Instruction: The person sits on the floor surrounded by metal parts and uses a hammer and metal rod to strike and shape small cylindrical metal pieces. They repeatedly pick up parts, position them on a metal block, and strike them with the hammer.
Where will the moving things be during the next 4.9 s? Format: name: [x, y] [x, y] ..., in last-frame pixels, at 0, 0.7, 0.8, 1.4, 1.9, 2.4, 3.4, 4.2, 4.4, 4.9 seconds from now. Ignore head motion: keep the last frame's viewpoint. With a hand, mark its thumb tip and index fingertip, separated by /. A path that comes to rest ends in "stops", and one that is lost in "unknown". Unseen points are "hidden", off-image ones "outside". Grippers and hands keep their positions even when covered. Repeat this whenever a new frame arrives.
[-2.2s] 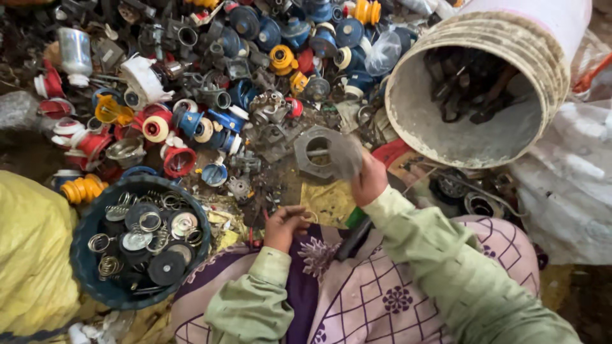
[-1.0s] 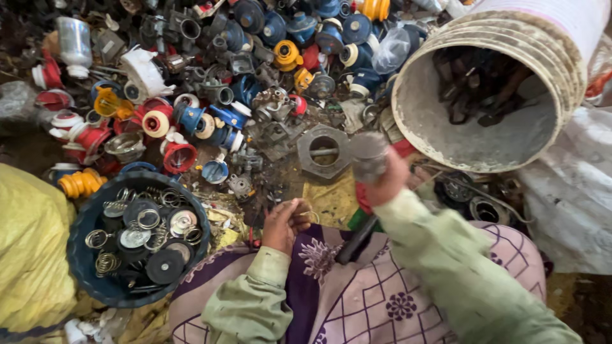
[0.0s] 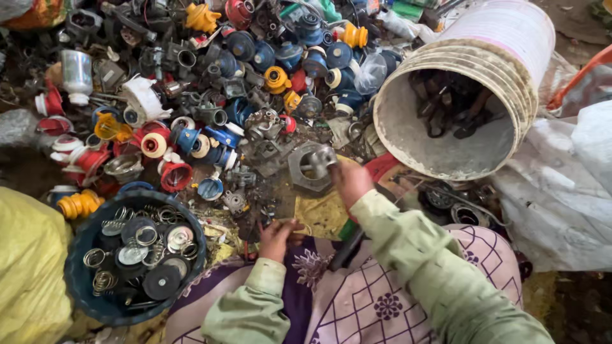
grey cylindrical metal housing: [321, 161] [318, 173] [326, 167] [317, 183] [318, 178] [319, 186] [291, 201] [338, 170] [313, 177] [321, 181]
left hand: [291, 220]/[295, 220] [297, 223]/[300, 224] [294, 225]/[297, 225] [430, 285]/[430, 252] [39, 252]/[38, 220] [247, 206]/[262, 209] [271, 202]/[291, 214] [260, 218]/[268, 227] [268, 218]/[275, 226] [274, 213]/[282, 220]
right hand: [333, 171]/[338, 173] [335, 185]/[336, 183] [337, 176]/[335, 171] [330, 194]/[333, 192] [322, 186]/[324, 189] [317, 196]/[323, 206] [301, 211]/[306, 231] [339, 180]/[341, 188] [321, 194]/[327, 204] [327, 192]/[335, 196]

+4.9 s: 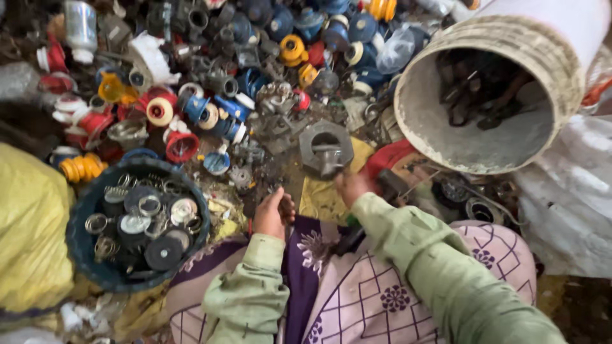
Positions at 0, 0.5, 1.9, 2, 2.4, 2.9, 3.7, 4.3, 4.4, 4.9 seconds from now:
grey cylindrical metal housing: [330, 162] [322, 166] [345, 161] [331, 165] [331, 173] [328, 158] [345, 169] [310, 195] [311, 196] [325, 161]
left hand: [279, 192]/[286, 199] [282, 191]/[288, 198] [289, 189]/[295, 198] [288, 189]/[294, 198] [286, 189]/[293, 196] [289, 190]/[295, 198] [289, 189]/[294, 198] [300, 184]/[308, 184] [300, 185]/[307, 185] [284, 186]/[301, 193]
right hand: [335, 175]/[342, 179] [331, 177]/[335, 185] [341, 172]/[340, 173] [338, 175]/[340, 176] [336, 179]/[340, 186] [340, 177]/[338, 179] [335, 172]/[338, 182] [318, 199]/[324, 216] [319, 197]/[320, 206] [335, 174]/[338, 174]

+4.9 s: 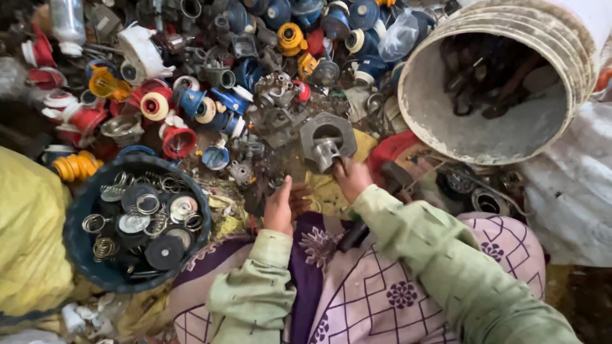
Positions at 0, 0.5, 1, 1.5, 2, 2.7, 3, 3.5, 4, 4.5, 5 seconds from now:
grey cylindrical metal housing: [326, 154] [336, 158] [326, 174] [319, 165] [336, 165] [395, 142] [339, 203] [395, 168] [493, 193] stops
short metal rod: hidden hidden hidden hidden hidden hidden hidden [303, 185] [289, 193] [146, 191] hidden
left hand: [285, 180]/[302, 186] [282, 180]/[294, 185] [278, 179]/[290, 183] [306, 183]/[309, 192] [278, 176]/[303, 182] [334, 223]/[337, 220] [327, 225]/[329, 219] [302, 184]/[306, 181] [273, 188]/[287, 176] [78, 226]/[84, 220] [290, 185]/[283, 182]
right hand: [337, 166]/[339, 166] [334, 164]/[338, 166] [325, 180]/[336, 190] [325, 175]/[332, 194] [340, 165]/[339, 169] [397, 164]/[390, 175] [347, 202]/[358, 208] [414, 166]/[416, 179] [399, 186]/[411, 176] [390, 197]/[399, 189] [388, 197]/[394, 187]

